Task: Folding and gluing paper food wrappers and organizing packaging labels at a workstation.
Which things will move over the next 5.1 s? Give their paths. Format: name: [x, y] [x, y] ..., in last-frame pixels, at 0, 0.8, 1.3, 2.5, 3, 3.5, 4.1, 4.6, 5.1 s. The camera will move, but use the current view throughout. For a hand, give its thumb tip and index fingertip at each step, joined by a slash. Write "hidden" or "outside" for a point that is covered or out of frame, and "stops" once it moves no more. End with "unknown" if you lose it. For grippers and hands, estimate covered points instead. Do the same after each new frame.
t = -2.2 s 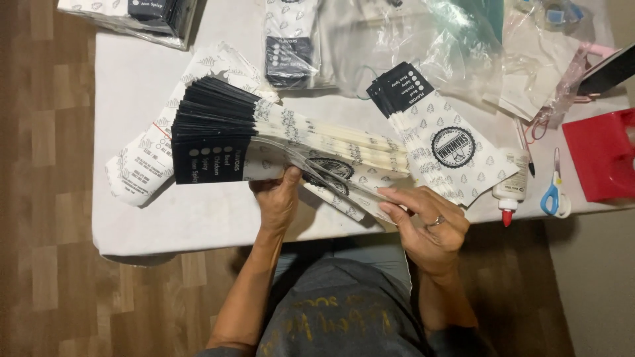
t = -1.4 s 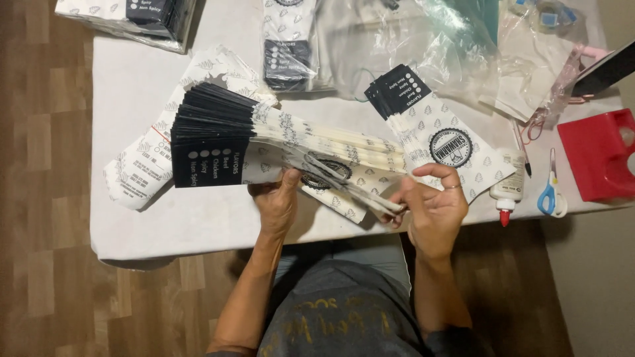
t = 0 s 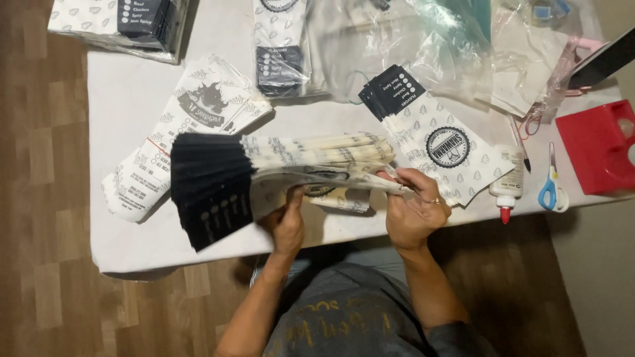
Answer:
stack of black-and-white shawarma wrappers: [278, 174] [276, 177] [281, 173] [283, 169] [290, 166] [305, 158] [308, 162] [291, 167] [291, 167]
single black-and-white shawarma wrapper: hidden hidden hidden hidden hidden [308, 155] [370, 124] [370, 125] [385, 127]
left hand: [300, 192]/[291, 188] [297, 188]/[279, 186] [297, 204]/[288, 197] [291, 185]/[277, 171] [294, 163]/[283, 148] [309, 162]/[292, 152] [312, 170]/[285, 174] [381, 165]/[370, 149] [435, 189]/[420, 152]
right hand: [381, 172]/[399, 171] [376, 171]/[377, 175] [378, 184]/[406, 173] [381, 191]/[394, 179] [379, 184]/[394, 164] [388, 168]/[401, 149] [452, 139]/[481, 124] [442, 154]/[478, 148] [428, 164]/[451, 161]

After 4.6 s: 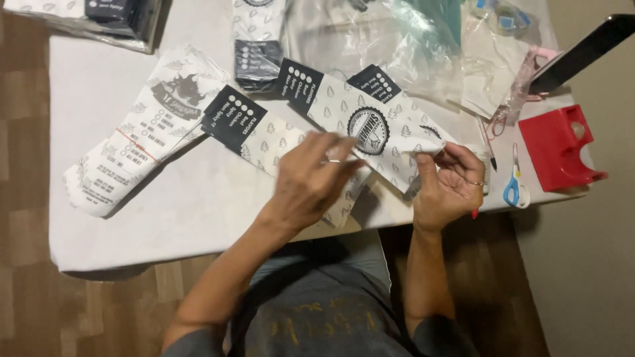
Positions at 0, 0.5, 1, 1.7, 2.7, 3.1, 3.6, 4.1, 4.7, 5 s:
single black-and-white shawarma wrapper: [352, 121] [367, 121] [362, 125] [370, 119] [363, 125] [362, 124] [412, 114] [308, 145] [291, 157] [300, 152]
left hand: [363, 157]/[353, 142] [415, 180]/[401, 145] [382, 150]/[391, 146] [406, 155]/[407, 152] [409, 152]/[412, 143] [410, 150]/[414, 141] [400, 160]/[384, 123] [207, 137]/[211, 118] [341, 172]/[325, 123] [339, 161]/[331, 127]
right hand: [420, 150]/[454, 144] [408, 158]/[429, 156] [406, 155]/[416, 156] [423, 153]/[424, 158] [418, 151]/[420, 149] [423, 150]/[425, 144] [472, 190]/[496, 181] [392, 163]/[402, 162] [374, 174]/[363, 166] [319, 202]/[332, 157]

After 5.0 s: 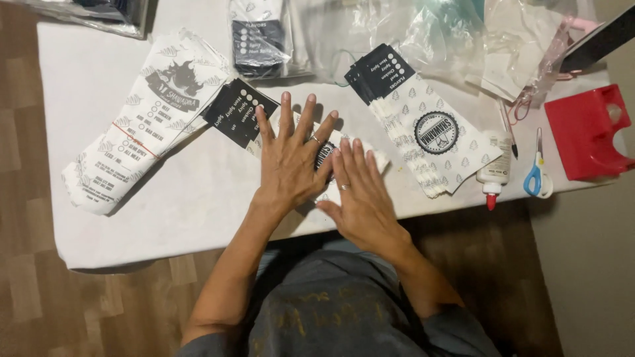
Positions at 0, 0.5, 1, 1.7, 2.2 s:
stack of black-and-white shawarma wrappers: [294, 147] [294, 147] [275, 154] [270, 158] [269, 149]
left hand: [344, 152]/[336, 113] [330, 155]/[327, 110] [287, 175]/[243, 158] [289, 169]/[245, 151] [259, 177]/[206, 146]
right hand: [322, 196]/[336, 148] [378, 190]/[393, 158] [325, 171]/[346, 139] [308, 179]/[329, 148] [334, 173]/[338, 153]

